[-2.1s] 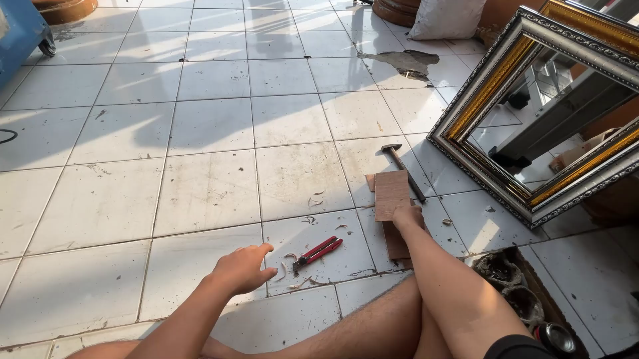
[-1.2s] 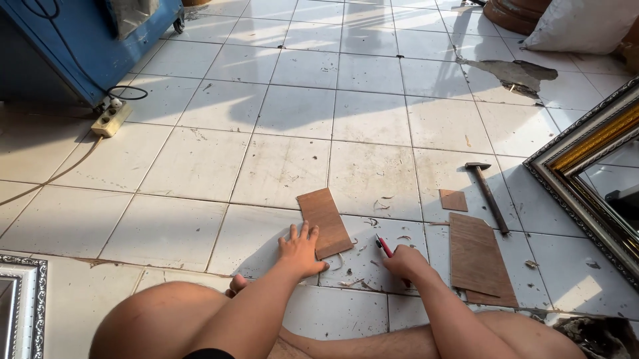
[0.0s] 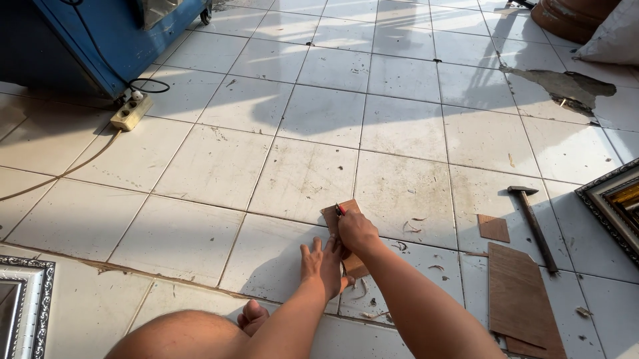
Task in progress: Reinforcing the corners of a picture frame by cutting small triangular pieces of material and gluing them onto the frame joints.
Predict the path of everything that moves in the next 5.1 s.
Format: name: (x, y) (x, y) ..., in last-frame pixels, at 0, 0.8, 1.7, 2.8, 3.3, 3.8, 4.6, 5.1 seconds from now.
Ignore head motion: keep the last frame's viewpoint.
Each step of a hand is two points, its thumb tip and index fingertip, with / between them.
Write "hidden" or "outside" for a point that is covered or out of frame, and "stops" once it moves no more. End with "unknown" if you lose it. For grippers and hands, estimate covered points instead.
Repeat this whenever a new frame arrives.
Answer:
red utility knife: (341, 211) (370, 270) (433, 296) (433, 296) (415, 292) (384, 248) (360, 250) (395, 252)
brown plywood workpiece: (344, 235) (358, 241) (351, 253) (350, 256) (347, 247) (356, 250) (351, 249) (360, 261)
left hand: (349, 277)/(337, 246) (351, 275)/(342, 248) (344, 249)/(321, 251) (326, 220)/(298, 219) (315, 240)/(322, 263) (347, 265)/(345, 247) (346, 259)/(342, 250) (354, 259)/(351, 253)
right hand: (347, 219)/(348, 227) (379, 289)/(382, 291) (367, 243)/(376, 249) (338, 247)/(354, 253) (429, 309)/(422, 286) (382, 252)/(381, 262) (366, 264)/(369, 269) (381, 267)/(396, 250)

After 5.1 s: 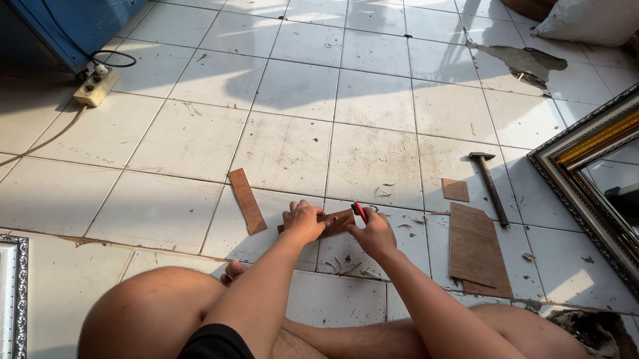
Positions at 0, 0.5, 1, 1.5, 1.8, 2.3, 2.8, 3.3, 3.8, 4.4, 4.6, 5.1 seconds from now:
red utility knife: (360, 212) (377, 197) (329, 212) (327, 218) (333, 240) (362, 200) (383, 196) (333, 214) (328, 217) (352, 212) (339, 205) (340, 184)
brown plywood workpiece: (329, 223) (328, 220) (318, 216) (318, 215) (321, 215) (341, 214) (333, 211) (322, 218) (320, 219) (330, 228) (328, 214) (315, 215)
left hand: (324, 222)/(321, 217) (333, 208)/(334, 200) (313, 228)/(312, 218) (315, 225)/(310, 220) (316, 224)/(310, 216) (337, 232)/(335, 230) (322, 213)/(327, 204) (318, 228)/(316, 221) (320, 228)/(314, 219) (324, 227)/(322, 224) (327, 219)/(327, 223) (306, 210)/(304, 200)
right hand: (348, 227)/(362, 212) (360, 208)/(380, 200) (329, 220)/(335, 230) (334, 227)/(338, 232) (339, 250)/(342, 255) (352, 215)/(360, 199) (372, 199)/(378, 197) (336, 231)/(339, 230) (335, 228)/(341, 232) (343, 226)/(353, 208) (338, 220)/(339, 215) (327, 186)/(329, 190)

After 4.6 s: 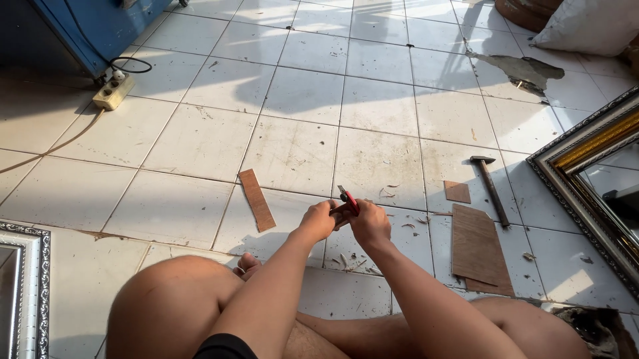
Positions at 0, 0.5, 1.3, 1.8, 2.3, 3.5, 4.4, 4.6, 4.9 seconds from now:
red utility knife: (349, 201) (351, 181) (334, 204) (346, 231) (364, 218) (340, 200) (353, 238) (370, 223) (375, 215)
brown plywood workpiece: (339, 210) (326, 212) (328, 207) (333, 211) (334, 201) (332, 202) (337, 211) (337, 212) (359, 221)
left hand: (338, 215)/(338, 219) (318, 207)/(316, 198) (321, 206)/(325, 211) (328, 217)/(321, 214) (332, 208)/(337, 198) (330, 209)/(329, 209) (332, 220)/(330, 209) (334, 218)/(334, 206) (354, 223)/(353, 224)
right hand: (348, 215)/(350, 211) (338, 183)/(340, 187) (340, 217)/(344, 220) (351, 237)/(358, 245) (368, 223)/(368, 235) (345, 212)/(350, 215) (357, 250)/(363, 254) (363, 235)/(368, 233) (361, 227)/(367, 225)

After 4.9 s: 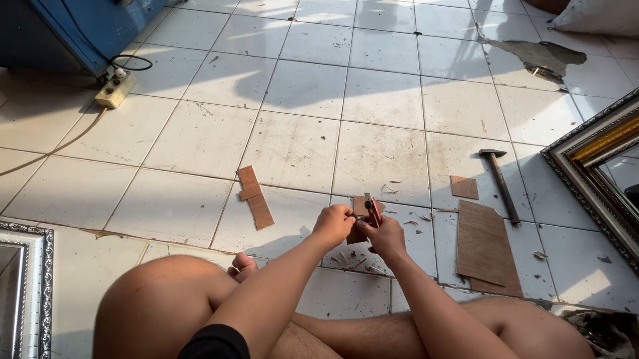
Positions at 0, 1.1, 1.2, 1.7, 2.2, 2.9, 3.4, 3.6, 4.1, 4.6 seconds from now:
red utility knife: (373, 211) (363, 221) (358, 228) (356, 231) (355, 231) (355, 231) (356, 231) (362, 227) (358, 230) (361, 225)
brown plywood workpiece: (357, 217) (335, 214) (337, 217) (342, 221) (343, 220) (344, 221) stops
left hand: (352, 220)/(351, 220) (334, 210)/(334, 219) (338, 212)/(336, 221) (336, 217)/(340, 225) (337, 216)/(341, 227) (337, 222)/(338, 228) (344, 224)/(341, 229) (340, 220)/(343, 229) (339, 217)/(343, 229) (342, 218)/(349, 230)
right hand: (359, 223)/(366, 222) (361, 221)/(367, 228) (356, 227)/(365, 236) (356, 229)/(365, 239) (354, 231)/(363, 242) (355, 230)/(365, 240) (355, 228)/(364, 246) (360, 227)/(374, 245) (356, 230)/(367, 249) (359, 226)/(373, 245)

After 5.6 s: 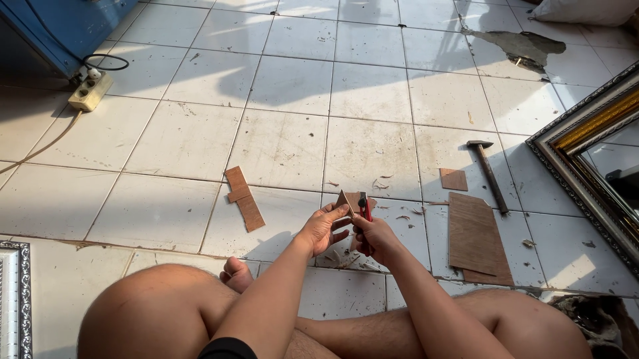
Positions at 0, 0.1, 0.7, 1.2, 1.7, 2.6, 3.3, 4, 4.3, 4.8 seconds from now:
red utility knife: (365, 210) (369, 212) (358, 207) (334, 227) (334, 226) (335, 226) (334, 225) (332, 220) (338, 218) (406, 248)
brown plywood workpiece: (343, 202) (343, 205) (338, 215) (325, 220) (326, 221) (326, 220) (326, 221) (325, 220) (326, 219) (342, 216)
left hand: (350, 205)/(344, 208) (349, 206)/(339, 208) (335, 211)/(338, 223) (321, 221)/(325, 225) (320, 221)/(324, 226) (321, 221)/(324, 225) (321, 220)/(324, 225) (323, 221)/(326, 226) (322, 218)/(326, 225) (344, 212)/(343, 213)
right hand: (354, 218)/(356, 226) (358, 219)/(358, 229) (349, 208)/(349, 227) (340, 232)/(349, 244) (340, 230)/(349, 243) (340, 230)/(348, 244) (340, 229)/(348, 243) (335, 222)/(350, 238) (345, 224)/(358, 239) (353, 220)/(350, 208)

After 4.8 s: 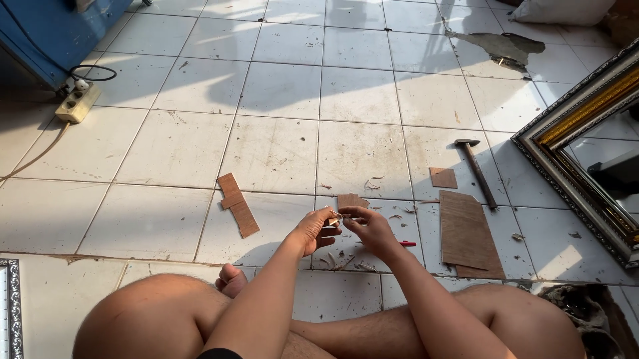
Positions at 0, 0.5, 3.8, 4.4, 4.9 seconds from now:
brown plywood workpiece: (334, 219) (341, 209) hidden (369, 193) (285, 182)
ornate silver picture frame: (604, 160) (604, 160) outside (582, 91) (309, 138)
right hand: (345, 223)/(343, 211) (376, 229)/(381, 238) outside (622, 114)/(609, 107) (358, 183)/(366, 161)

